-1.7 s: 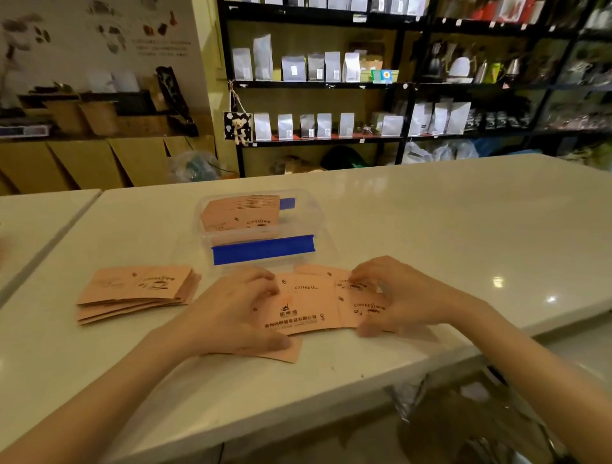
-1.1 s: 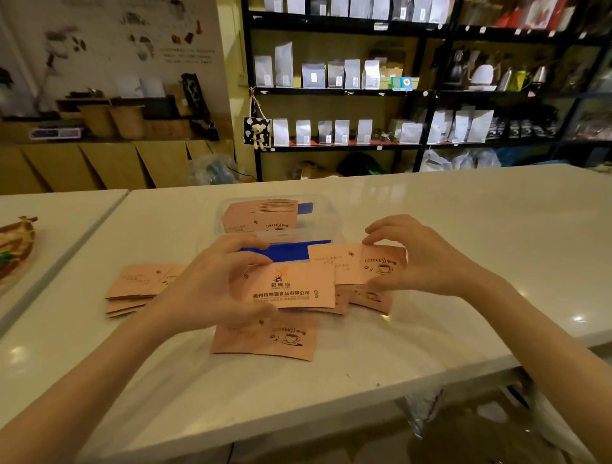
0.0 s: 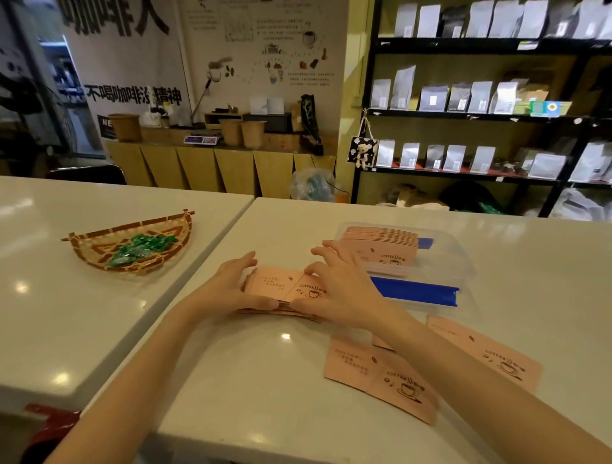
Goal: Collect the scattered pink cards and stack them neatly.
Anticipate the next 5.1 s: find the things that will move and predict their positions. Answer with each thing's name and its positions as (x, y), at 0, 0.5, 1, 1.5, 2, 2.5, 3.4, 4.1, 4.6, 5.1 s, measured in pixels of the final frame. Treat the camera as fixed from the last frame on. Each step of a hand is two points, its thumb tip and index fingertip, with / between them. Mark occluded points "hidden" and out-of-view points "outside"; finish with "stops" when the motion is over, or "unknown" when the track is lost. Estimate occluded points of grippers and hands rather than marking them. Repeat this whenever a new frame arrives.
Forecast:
pink card with coffee cup print: (381, 377) (381, 377) (382, 377) (355, 325) (279, 283) hidden hidden hidden hidden hidden
pink card with coffee cup print: (382, 342) (382, 342) (418, 341) (410, 274) (300, 260) (288, 284) (290, 287) (290, 287) (290, 287) hidden
pink card with coffee cup print: (486, 352) (486, 352) (486, 352) (486, 352) (486, 352) (486, 352) (484, 352) (448, 312) (299, 266) (279, 282)
left hand: (283, 305)/(263, 252) (389, 369)/(395, 269) (378, 402)/(377, 333) (346, 351)/(353, 290) (276, 291)/(271, 254) (288, 308)/(268, 252) (467, 366)/(466, 309) (422, 328)/(413, 271) (274, 275)/(278, 244) (264, 282)/(266, 264)
right hand: (291, 298)/(300, 267) (377, 318)/(372, 271) (427, 362)/(425, 317) (411, 293)/(414, 249) (300, 274)/(315, 248) (292, 296)/(299, 263) (492, 384)/(497, 330) (462, 333)/(453, 292) (305, 279)/(312, 247) (287, 278)/(293, 260)

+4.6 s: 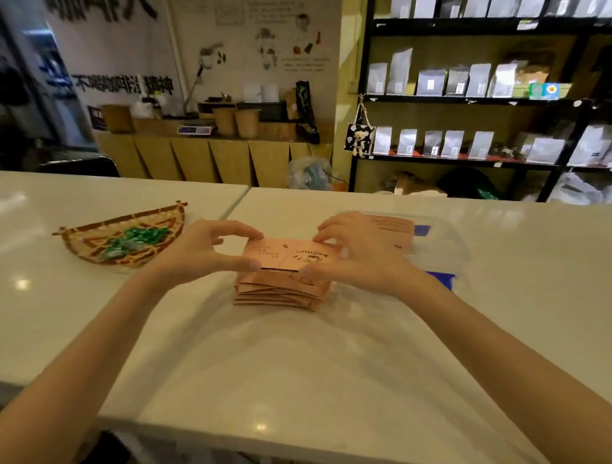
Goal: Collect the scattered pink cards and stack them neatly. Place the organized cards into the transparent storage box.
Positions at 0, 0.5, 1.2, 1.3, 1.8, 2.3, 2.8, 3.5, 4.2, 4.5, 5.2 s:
pink card with coffee cup print: (292, 255) (272, 271) hidden hidden hidden hidden hidden hidden hidden hidden hidden
stack of pink cards: (282, 289) (282, 289) (281, 284) (280, 285) (281, 290) (374, 301) (395, 316) (388, 312) (388, 314) (389, 315) (390, 215)
left hand: (267, 265)/(271, 234) (256, 273)/(260, 254) (257, 285)/(258, 261) (256, 287)/(256, 259) (252, 300)/(253, 259) (350, 316)/(353, 275) (371, 329)/(370, 291) (378, 325)/(381, 286) (368, 328)/(369, 297) (365, 318)/(369, 288) (364, 217)/(362, 195)
right hand: (298, 268)/(305, 236) (281, 268)/(287, 249) (281, 286)/(285, 273) (281, 289)/(285, 277) (280, 303)/(273, 257) (384, 324)/(375, 258) (412, 343)/(409, 284) (386, 339)/(394, 284) (407, 335)/(408, 288) (418, 327)/(411, 290) (415, 222)/(413, 198)

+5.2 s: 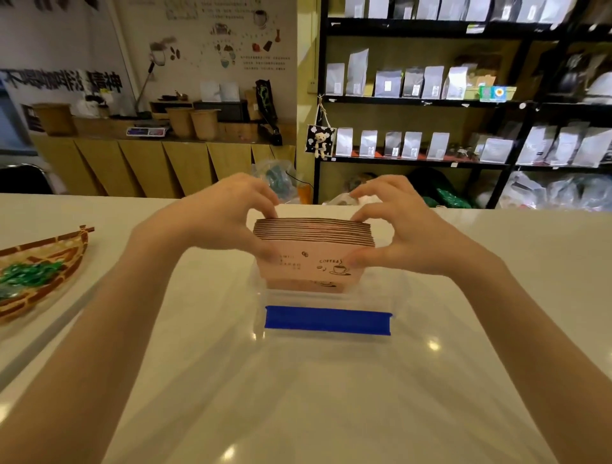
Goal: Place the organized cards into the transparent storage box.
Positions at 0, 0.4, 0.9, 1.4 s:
stack of pink cards: (313, 249) (312, 275) (308, 280) (308, 279)
left hand: (282, 252)/(284, 222) (285, 283)/(288, 260) (274, 281)/(275, 254) (270, 282)/(274, 254)
right hand: (341, 258)/(343, 225) (331, 285)/(331, 260) (329, 286)/(331, 258) (338, 252)/(337, 242)

